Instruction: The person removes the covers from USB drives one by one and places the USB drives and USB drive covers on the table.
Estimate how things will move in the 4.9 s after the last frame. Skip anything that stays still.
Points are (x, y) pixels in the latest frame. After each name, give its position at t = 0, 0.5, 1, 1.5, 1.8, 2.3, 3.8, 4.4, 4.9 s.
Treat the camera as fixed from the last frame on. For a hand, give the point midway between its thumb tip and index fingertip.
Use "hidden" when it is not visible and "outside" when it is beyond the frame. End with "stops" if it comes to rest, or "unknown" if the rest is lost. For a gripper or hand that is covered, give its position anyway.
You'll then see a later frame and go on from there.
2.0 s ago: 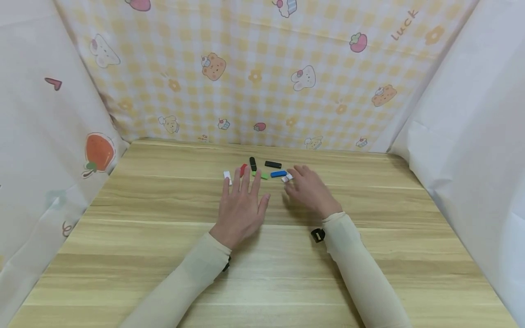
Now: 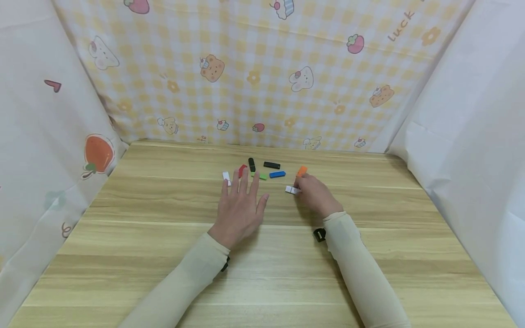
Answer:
white USB drive: (294, 190) (295, 182) (290, 181) (281, 189) (278, 192) (278, 192) (281, 197) (281, 198) (338, 173)
white USB cap: (288, 189) (289, 180) (282, 179) (272, 188) (269, 191) (270, 192) (273, 196) (273, 198) (216, 167)
left hand: (259, 184) (258, 182) (266, 178) (270, 187) (270, 194) (270, 196) (270, 201) (270, 202) (218, 171)
right hand: (293, 193) (294, 185) (287, 185) (278, 193) (275, 197) (272, 198) (277, 203) (277, 203) (334, 180)

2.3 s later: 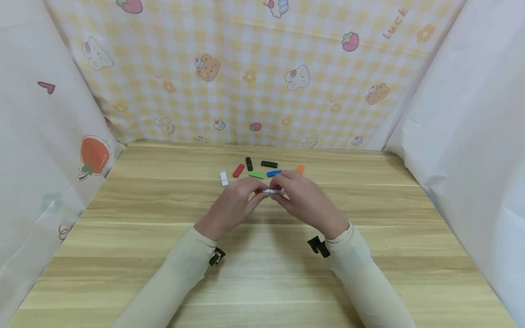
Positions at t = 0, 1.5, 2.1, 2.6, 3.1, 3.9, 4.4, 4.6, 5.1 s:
white USB drive: (275, 191) (277, 196) (278, 197) (335, 171) (329, 173) (323, 185) (311, 204) (312, 212) (312, 219)
white USB cap: (267, 191) (269, 195) (270, 197) (212, 166) (233, 171) (264, 178) (287, 183) (291, 185) (288, 189)
left hand: (266, 195) (267, 200) (267, 201) (214, 170) (232, 175) (264, 182) (287, 186) (291, 188) (288, 192)
right hand: (269, 197) (273, 202) (274, 202) (331, 178) (326, 178) (319, 188) (310, 202) (310, 210) (310, 217)

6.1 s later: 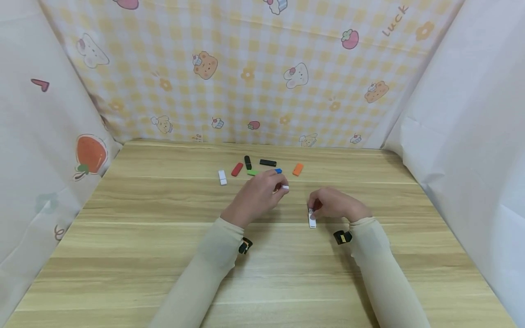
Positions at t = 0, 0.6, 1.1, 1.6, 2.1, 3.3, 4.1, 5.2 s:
white USB cap: (285, 188) (292, 192) (305, 206) (305, 214) (304, 216) stops
left hand: (285, 191) (292, 195) (304, 208) (303, 212) (299, 214) (254, 163) (229, 157) (240, 160)
right hand: (309, 215) (313, 206) (316, 204) (317, 202) (318, 200) (319, 190) (310, 179) (297, 171)

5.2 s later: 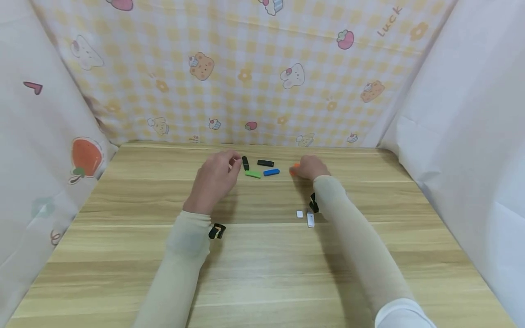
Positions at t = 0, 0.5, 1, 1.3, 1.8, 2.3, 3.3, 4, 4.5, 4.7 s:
orange USB drive: (297, 166) (297, 167) (300, 165) (296, 163) (292, 167) (285, 180) (278, 186) (283, 185) (311, 172) (303, 175)
orange USB cap: (292, 169) (294, 167) (295, 164) (290, 161) (284, 167) (277, 180) (269, 185) (259, 184) (223, 168) (231, 168)
left hand: (238, 161) (238, 162) (237, 161) (238, 161) (249, 164) (264, 175) (270, 189) (255, 185) (221, 172) (229, 173)
right hand: (295, 171) (296, 171) (298, 167) (295, 165) (288, 172) (281, 185) (272, 191) (282, 189) (310, 177) (302, 179)

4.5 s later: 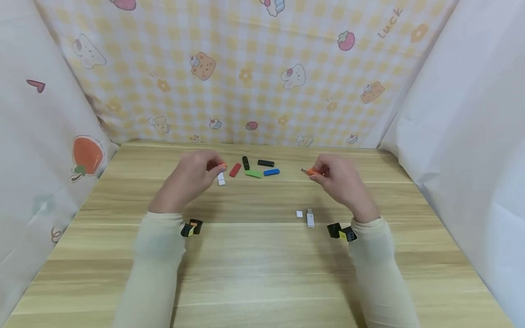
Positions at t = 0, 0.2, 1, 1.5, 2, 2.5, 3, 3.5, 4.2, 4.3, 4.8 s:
orange USB drive: (311, 172) (303, 174) (297, 179) (293, 193) (285, 213) (284, 216) (283, 214) (285, 217) stops
orange USB cap: (223, 167) (232, 168) (249, 178) (252, 179) (251, 179) (251, 179) (253, 180) (254, 182) (267, 192) (271, 195) (276, 208)
left hand: (221, 171) (229, 172) (248, 182) (250, 184) (250, 185) (250, 184) (251, 185) (253, 187) (266, 196) (270, 199) (275, 209)
right hand: (310, 177) (302, 179) (293, 184) (289, 199) (284, 213) (281, 214) (279, 211) (281, 212) (288, 200) (289, 198) (295, 192)

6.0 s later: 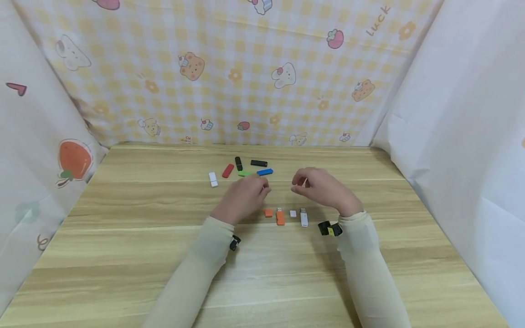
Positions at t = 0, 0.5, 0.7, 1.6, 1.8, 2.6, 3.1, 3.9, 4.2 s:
blue USB drive: (265, 171) (265, 171) (265, 171) (264, 172) (264, 172) (265, 174) (256, 168) (261, 179) (265, 182)
left hand: (266, 192) (248, 174) (247, 172) (245, 170) (245, 171) (244, 173) (243, 168) (249, 173) (253, 176)
right hand: (290, 189) (283, 184) (279, 178) (262, 171) (262, 173) (263, 174) (256, 170) (259, 183) (263, 186)

